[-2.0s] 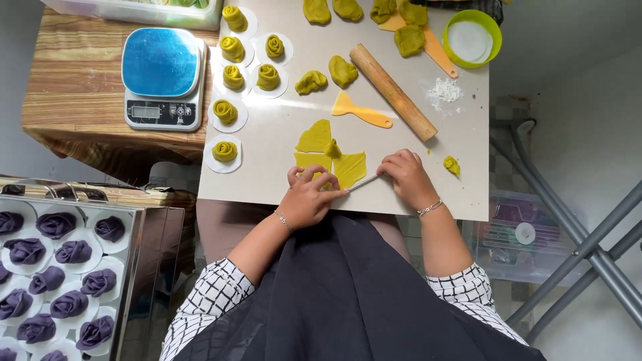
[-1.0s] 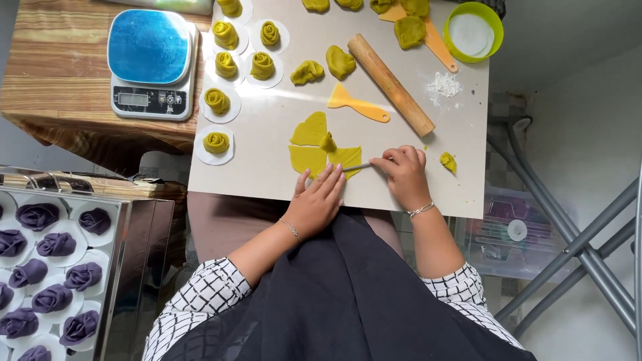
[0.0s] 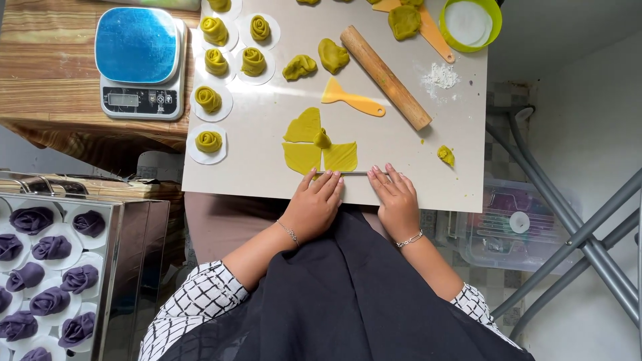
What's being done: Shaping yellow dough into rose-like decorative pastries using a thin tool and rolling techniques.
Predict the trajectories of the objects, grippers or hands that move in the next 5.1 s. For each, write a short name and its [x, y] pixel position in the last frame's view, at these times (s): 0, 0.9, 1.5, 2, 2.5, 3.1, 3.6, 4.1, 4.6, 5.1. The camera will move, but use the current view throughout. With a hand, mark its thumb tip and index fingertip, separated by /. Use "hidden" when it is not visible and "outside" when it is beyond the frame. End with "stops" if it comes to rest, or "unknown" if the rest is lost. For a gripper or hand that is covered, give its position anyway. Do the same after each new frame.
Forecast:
thin metal rod: [351, 172] [343, 171] [314, 128] [314, 129] [311, 134] [315, 129] [315, 127] [315, 126] [311, 125] [310, 123]
left hand: [339, 201]/[343, 182] [318, 193]/[328, 177] [303, 171]/[286, 140] [304, 166]/[304, 140] [318, 165]/[314, 145] [325, 166]/[312, 141] [326, 162]/[309, 137] [326, 161]/[308, 137] stops
right hand: [388, 191]/[367, 174] [387, 170]/[373, 167] [345, 115]/[333, 120] [336, 115]/[327, 120] [337, 117]/[329, 119] [335, 124]/[327, 120] [337, 124]/[326, 118] [338, 122]/[326, 117] stops

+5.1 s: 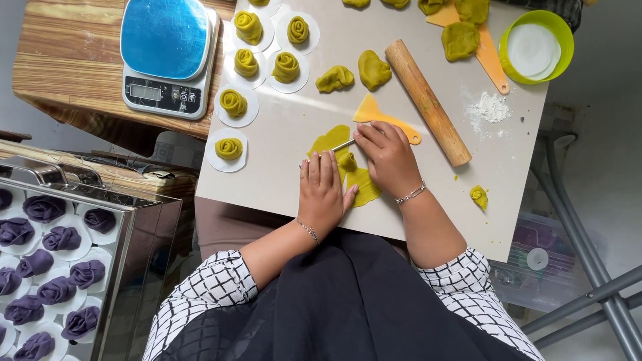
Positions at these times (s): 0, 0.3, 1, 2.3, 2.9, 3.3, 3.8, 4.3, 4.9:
thin metal rod: [340, 146] [338, 147] [338, 143] [339, 140] [339, 139] [339, 137] stops
left hand: [356, 187]/[332, 157] [355, 187]/[332, 159] [356, 181]/[330, 151] [359, 179]/[329, 149] [358, 179]/[329, 149] [358, 175]/[330, 145] [360, 175]/[328, 146] [357, 171]/[325, 142] [357, 171]/[326, 144]
right hand: [370, 147]/[355, 137] [372, 147]/[358, 141] [371, 147]/[356, 137] [370, 144]/[352, 133] [367, 145]/[352, 134] [368, 144]/[351, 133] stops

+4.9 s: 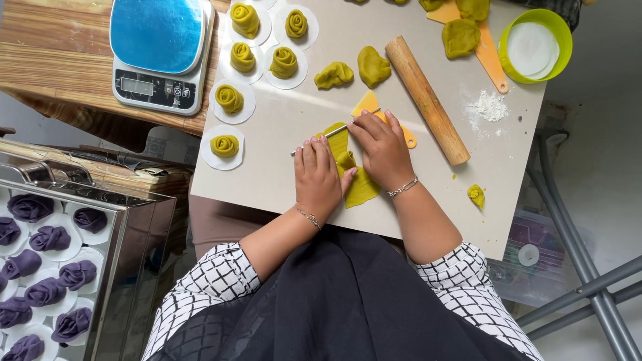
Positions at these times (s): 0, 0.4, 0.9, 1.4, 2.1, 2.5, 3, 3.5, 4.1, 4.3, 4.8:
left hand: [355, 170]/[324, 142] [356, 170]/[324, 141] [356, 170]/[324, 140] [358, 172]/[326, 141] [358, 171]/[325, 140] [357, 170]/[324, 139] [357, 169]/[324, 138] [356, 168]/[323, 138] [354, 165]/[320, 135] [355, 164]/[318, 132] [344, 148]/[313, 122]
right hand: [365, 138]/[348, 127] [365, 138]/[348, 126] [366, 137]/[347, 125] [365, 137]/[347, 125] [363, 136]/[345, 123] [365, 135]/[345, 121] [365, 135]/[344, 121] [364, 134]/[344, 120] [365, 132]/[341, 117] [365, 131]/[340, 114] [367, 131]/[343, 108]

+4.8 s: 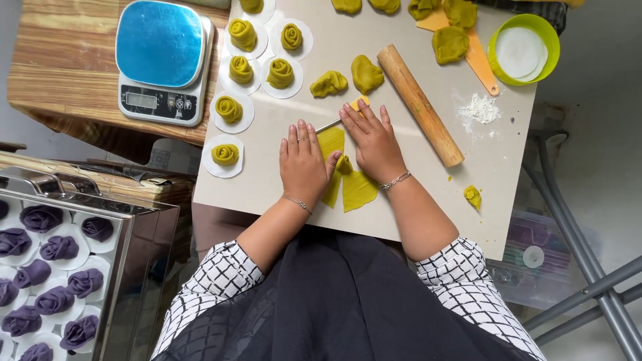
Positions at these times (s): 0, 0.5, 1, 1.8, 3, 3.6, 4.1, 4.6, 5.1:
thin metal rod: [327, 126] [326, 128] [293, 130] [286, 133] stops
small orange plastic scraper: [364, 109] [364, 109] [383, 127] [420, 178] [386, 209] [377, 200] [378, 198] [386, 219] [368, 231]
left hand: [341, 153]/[310, 128] [302, 142]/[303, 134] [267, 154]/[270, 154] [306, 191]/[306, 171] stops
right hand: [363, 135]/[338, 114] [373, 138]/[351, 114] [382, 135]/[380, 122] [418, 186]/[426, 168] [395, 216]/[397, 201] [384, 203]/[384, 189] [386, 202]/[385, 188] [396, 225]/[396, 211] [380, 244]/[380, 230]

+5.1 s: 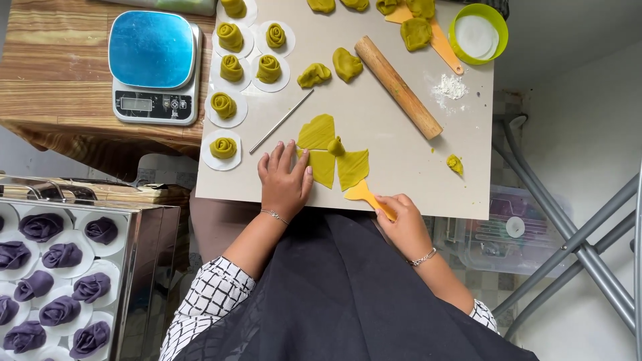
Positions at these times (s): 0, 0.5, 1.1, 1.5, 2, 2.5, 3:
small orange plastic scraper: [369, 198] [361, 194] [364, 191] [362, 184] [368, 185] [384, 193] [381, 174]
left hand: [308, 170]/[307, 153] [308, 170]/[307, 153] [308, 169]/[307, 153] [308, 170]/[307, 154] [354, 191]/[347, 166] [353, 186]/[350, 172] [349, 182]/[350, 179]
right hand: [380, 212]/[378, 200] [367, 205]/[368, 193] [372, 206]/[376, 195] [367, 194]/[370, 181] [380, 193]/[378, 181] [399, 211]/[400, 197] [393, 185]/[394, 173]

